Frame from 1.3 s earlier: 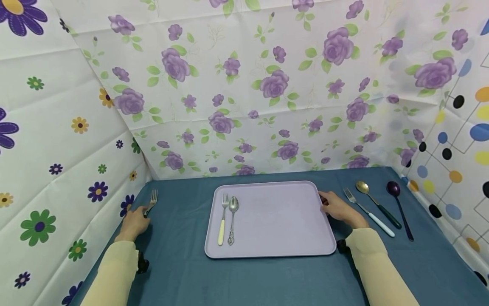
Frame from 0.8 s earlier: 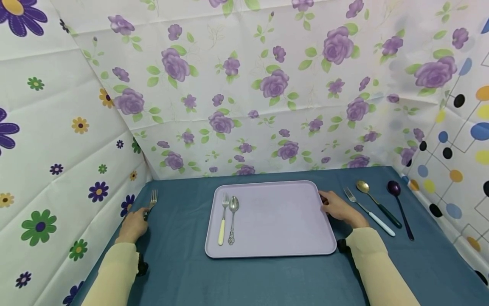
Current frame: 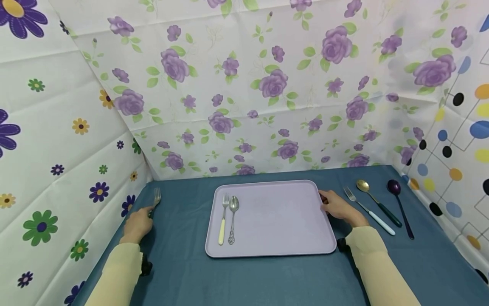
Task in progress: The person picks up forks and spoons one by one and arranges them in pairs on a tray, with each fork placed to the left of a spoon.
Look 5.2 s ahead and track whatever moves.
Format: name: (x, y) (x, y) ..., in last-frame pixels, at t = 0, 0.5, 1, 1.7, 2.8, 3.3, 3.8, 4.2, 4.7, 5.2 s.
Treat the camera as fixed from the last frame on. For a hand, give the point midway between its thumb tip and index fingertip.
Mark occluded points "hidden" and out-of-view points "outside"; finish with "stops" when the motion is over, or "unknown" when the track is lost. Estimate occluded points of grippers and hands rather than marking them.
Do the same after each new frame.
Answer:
green-handled fork: (151, 212) (159, 209) (161, 205) (166, 203) (183, 201) (193, 199) (199, 197) (206, 197) (214, 196) (220, 198)
left hand: (150, 211) (158, 207) (162, 204) (168, 200) (186, 196) (195, 194) (201, 193) (208, 193) (215, 194) (223, 196)

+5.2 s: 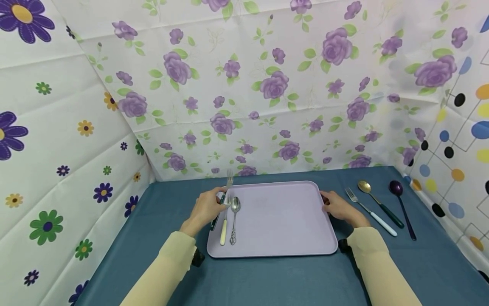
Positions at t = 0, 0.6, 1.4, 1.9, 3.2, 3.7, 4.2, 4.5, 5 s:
green-handled fork: (222, 199) (231, 204) (245, 208) (251, 212) (258, 215) stops
left hand: (224, 196) (234, 199) (246, 205) (251, 208) (256, 216) (258, 214) (256, 215) (256, 213) (252, 203)

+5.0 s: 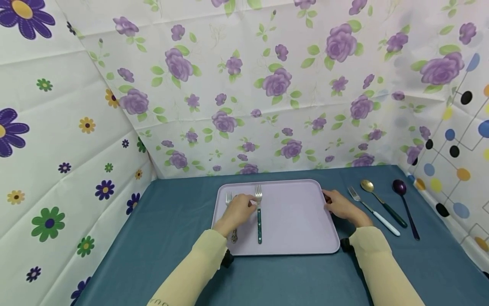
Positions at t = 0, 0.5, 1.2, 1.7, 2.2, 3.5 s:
left hand: (253, 201) (242, 196) (227, 196) (220, 197) (216, 197) (215, 203)

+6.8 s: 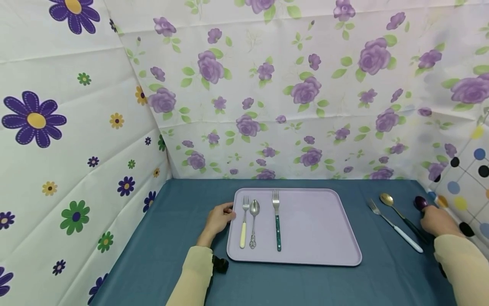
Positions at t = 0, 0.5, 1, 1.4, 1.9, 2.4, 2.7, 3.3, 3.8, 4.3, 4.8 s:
dark purple spoon: hidden hidden (418, 213) (393, 208) (370, 202) (358, 202) (350, 202) (336, 203) (325, 207) (315, 210) (308, 210)

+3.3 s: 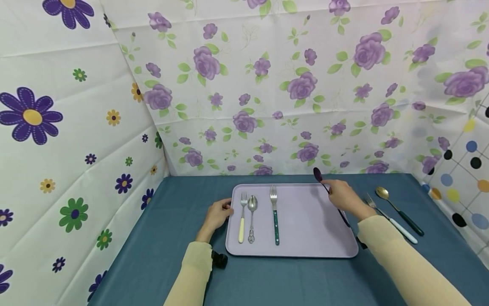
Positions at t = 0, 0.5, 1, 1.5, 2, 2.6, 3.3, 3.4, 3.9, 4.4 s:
dark purple spoon: (332, 197) (322, 201) (312, 205) (305, 205) (297, 208) (293, 213) (289, 214) stops
right hand: (321, 186) (312, 191) (303, 194) (296, 196) (289, 198) (285, 204) (283, 208) stops

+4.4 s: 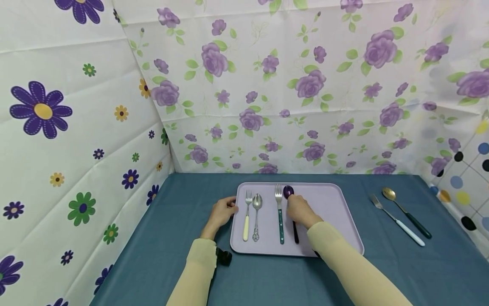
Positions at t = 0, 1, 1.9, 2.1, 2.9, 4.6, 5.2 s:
right hand: (286, 208) (293, 194) (321, 185) (327, 185) (351, 189) (383, 208) (381, 209)

